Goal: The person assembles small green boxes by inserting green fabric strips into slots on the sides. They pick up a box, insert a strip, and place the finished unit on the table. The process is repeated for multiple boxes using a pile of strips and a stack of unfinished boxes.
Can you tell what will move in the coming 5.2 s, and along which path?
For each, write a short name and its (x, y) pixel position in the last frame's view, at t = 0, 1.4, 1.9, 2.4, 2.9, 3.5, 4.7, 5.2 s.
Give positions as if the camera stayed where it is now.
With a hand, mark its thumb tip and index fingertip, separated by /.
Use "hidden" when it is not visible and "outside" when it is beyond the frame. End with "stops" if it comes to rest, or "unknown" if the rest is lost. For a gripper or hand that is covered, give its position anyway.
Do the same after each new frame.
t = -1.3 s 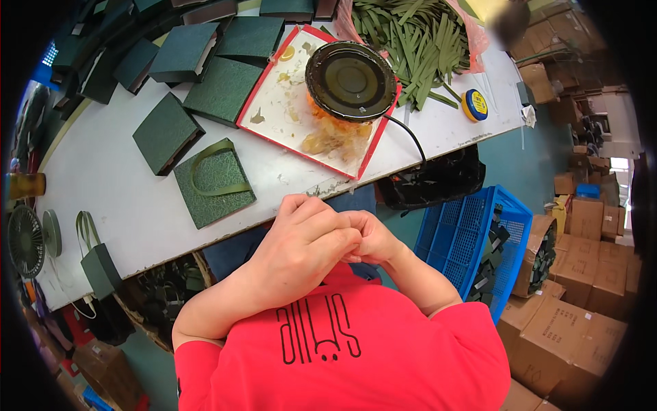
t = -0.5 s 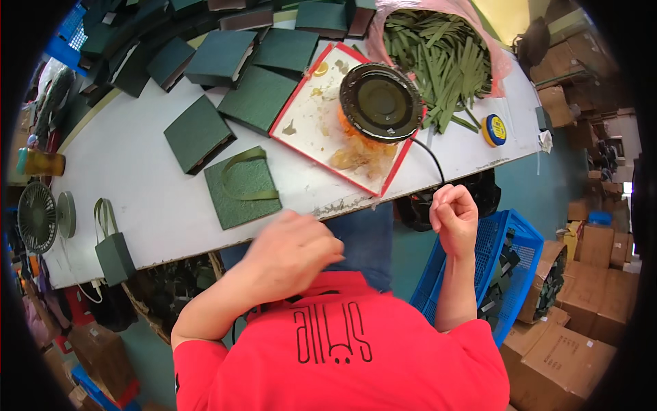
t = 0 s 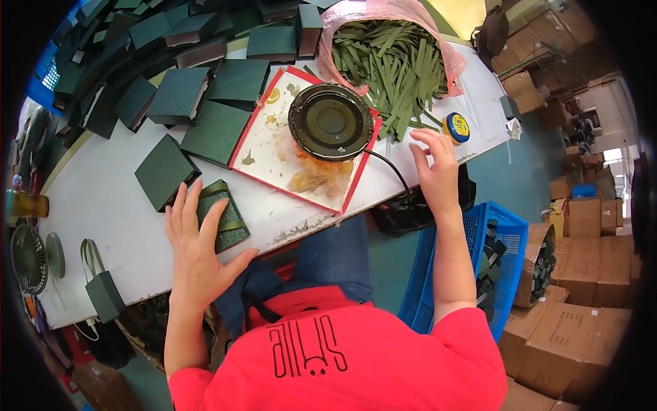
green box with ribbon handle: (221, 218) (229, 221) (229, 221) (229, 221) (259, 244) (270, 253) (233, 248) (259, 250)
green fabric strip: hidden (377, 175) (357, 187) (360, 194) (292, 267) hidden (313, 240) (333, 237)
left hand: (234, 247)/(222, 202) (248, 244)/(225, 202) (249, 245)/(225, 202) (252, 247)/(226, 203) (280, 286)/(266, 218) (285, 286)/(281, 235) (260, 285)/(227, 231) (282, 287)/(262, 232)
right hand: (415, 147)/(416, 134) (380, 180)/(376, 180) (364, 160)/(363, 167) (373, 169)/(376, 175) (297, 267)/(306, 269) (296, 272)/(303, 278) (397, 195)/(381, 188) (372, 164)/(359, 174)

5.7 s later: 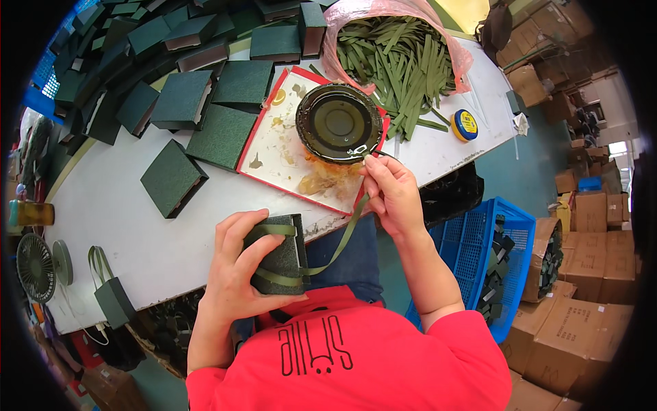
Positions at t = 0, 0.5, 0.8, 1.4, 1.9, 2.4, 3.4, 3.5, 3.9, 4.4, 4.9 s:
green box with ribbon handle: (274, 255) (284, 262) (286, 267) (292, 266) (291, 257) (286, 250) (226, 249) (169, 256) (113, 304) (111, 310) (111, 310)
green fabric strip: (345, 237) (341, 282) (341, 286) (332, 281) (334, 269) (320, 224) (246, 212) (207, 210) (101, 255) stops
plain green box: (174, 179) (174, 179) (174, 179) (174, 179) (174, 179) (174, 179) (174, 179) (174, 179) (174, 179) (179, 175) (192, 205)
left hand: (299, 294)/(277, 237) (302, 303)/(285, 238) (304, 309)/(291, 242) (308, 302)/(299, 244) (307, 293)/(294, 232) (302, 279)/(287, 230) (257, 275)/(205, 224) (200, 267)/(142, 234) (107, 295)/(86, 295) (183, 198)/(172, 161) (206, 235)/(168, 191)
right hand: (372, 158)/(363, 171) (328, 242)/(330, 253) (317, 245)/(326, 256) (317, 241)/(328, 258) (337, 214)/(330, 224) (313, 263)/(320, 262) (375, 230)/(369, 238) (382, 220)/(375, 225) (406, 191)/(404, 180) (418, 140)/(419, 131) (418, 138)/(420, 134)

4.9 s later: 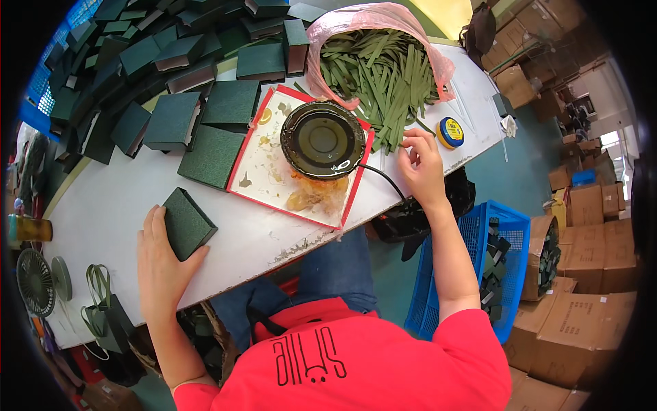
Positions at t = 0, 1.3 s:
plain green box: (186, 223) (206, 222)
left hand: (200, 252)/(162, 209) (222, 241)/(183, 196)
right hand: (404, 149)/(406, 144) (364, 173)/(360, 181)

